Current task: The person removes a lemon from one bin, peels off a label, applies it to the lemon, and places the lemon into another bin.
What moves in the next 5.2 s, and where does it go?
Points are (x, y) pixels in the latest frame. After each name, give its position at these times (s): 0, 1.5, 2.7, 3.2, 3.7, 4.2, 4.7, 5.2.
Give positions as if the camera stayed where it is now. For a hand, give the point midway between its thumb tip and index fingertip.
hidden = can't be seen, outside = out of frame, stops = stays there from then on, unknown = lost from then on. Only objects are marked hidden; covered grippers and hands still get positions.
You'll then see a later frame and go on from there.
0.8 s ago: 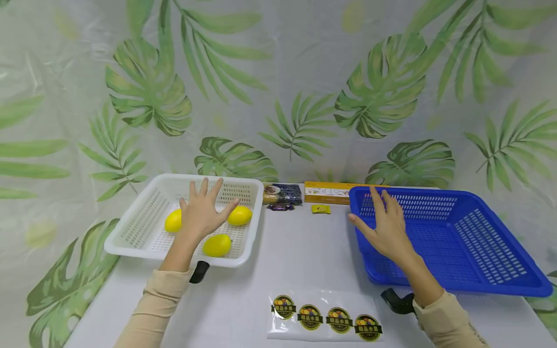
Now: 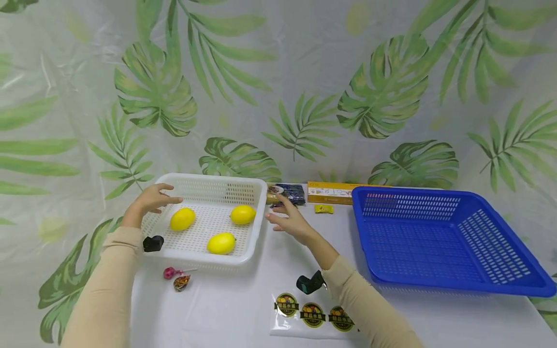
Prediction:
yellow lemon: (182, 219) (183, 218) (241, 203) (290, 228) (301, 243) (301, 243) (299, 239) (297, 238)
left hand: (183, 194) (195, 213) (251, 203) (298, 227) (308, 242) (308, 243) (306, 240) (301, 237)
right hand: (275, 203) (260, 212) (308, 248) (314, 273) (319, 288) (319, 291) unknown

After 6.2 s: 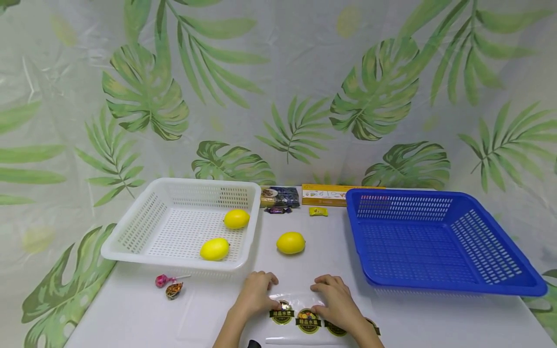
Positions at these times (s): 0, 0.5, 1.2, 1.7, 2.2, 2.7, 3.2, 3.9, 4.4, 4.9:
round black and gold label: (281, 312) (281, 314) (283, 309) (283, 290) (287, 290) (290, 294) (291, 295) (288, 289) (289, 292) (286, 294)
left hand: (282, 295) (282, 304) (278, 282) (286, 288) (290, 288) (289, 293) (289, 294) (284, 289) (287, 282) (293, 284)
right hand: (313, 298) (314, 298) (302, 283) (295, 274) (290, 279) (296, 285) (298, 284) (303, 282) (306, 285) (303, 277)

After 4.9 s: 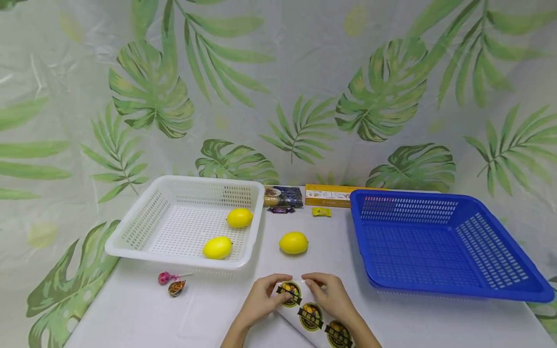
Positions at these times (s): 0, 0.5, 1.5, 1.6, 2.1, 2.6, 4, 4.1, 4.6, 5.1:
yellow lemon: (293, 243) (293, 243) (293, 243) (293, 243) (294, 244) (303, 228) stops
round black and gold label: (289, 294) (289, 304) (291, 249) (291, 245) (292, 237) (297, 226) (298, 222) (298, 222) (298, 223) (302, 227)
left hand: (296, 284) (293, 290) (289, 243) (289, 239) (289, 231) (294, 218) (307, 219) (308, 220) (307, 219) (302, 217)
right hand: (306, 277) (303, 281) (308, 250) (307, 247) (295, 242) (302, 227) stops

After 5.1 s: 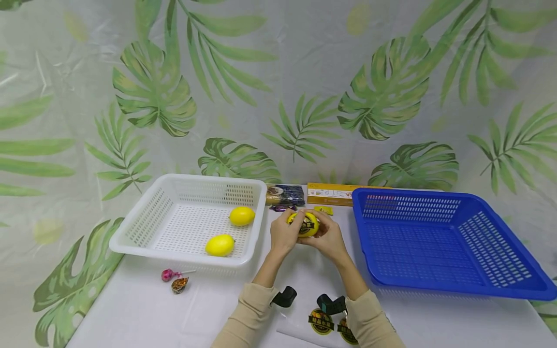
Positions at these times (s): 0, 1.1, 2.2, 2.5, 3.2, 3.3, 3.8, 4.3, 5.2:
yellow lemon: (304, 224) (303, 226) (303, 227) (309, 228) (367, 223) (374, 215) (384, 193) (378, 207) (375, 219)
round black and gold label: (304, 225) (300, 224) (303, 225) (314, 226) (373, 222) (380, 213) (390, 191) (383, 204) (377, 215)
left hand: (304, 215) (309, 223) (296, 218) (297, 218) (340, 216) (347, 215) (374, 232) stops
right hand: (305, 224) (305, 226) (305, 227) (313, 228) (367, 223) (374, 216) (384, 193) (379, 208) (383, 223)

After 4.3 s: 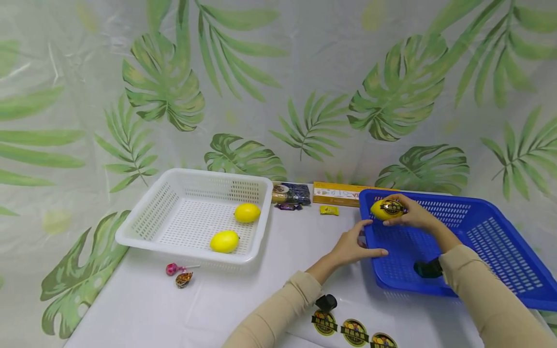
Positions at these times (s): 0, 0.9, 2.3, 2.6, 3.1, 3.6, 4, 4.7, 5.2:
yellow lemon: (387, 210) (382, 221) stops
round black and gold label: (392, 206) (385, 218) stops
left hand: (380, 234) (379, 234) (362, 226) (327, 212) (259, 178) (254, 191) (260, 203) (257, 212) (257, 203)
right hand: (387, 210) (389, 225) unknown

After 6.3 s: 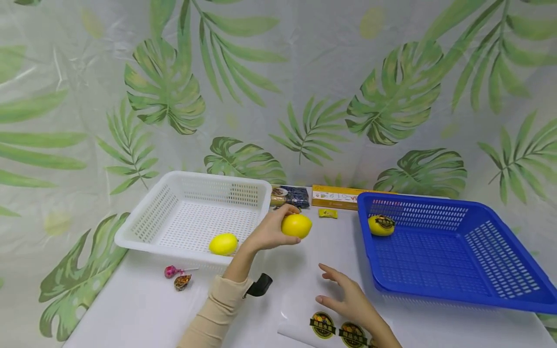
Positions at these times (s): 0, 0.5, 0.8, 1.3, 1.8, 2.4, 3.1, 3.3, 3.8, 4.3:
yellow lemon: (297, 226) (320, 253) stops
clear sheet of round labels: (337, 327) (337, 327) (337, 327) (337, 327) (337, 327) (337, 327) (336, 332) (336, 333) (334, 323) (322, 315)
left hand: (303, 225) (325, 253) (327, 253) (328, 252) (325, 248) (315, 269) (316, 302) (314, 306) (310, 294) (312, 282)
right hand: (319, 278) (328, 298) (333, 303) (334, 303) (336, 305) (334, 306) (328, 315) (330, 318) (332, 303) (328, 286)

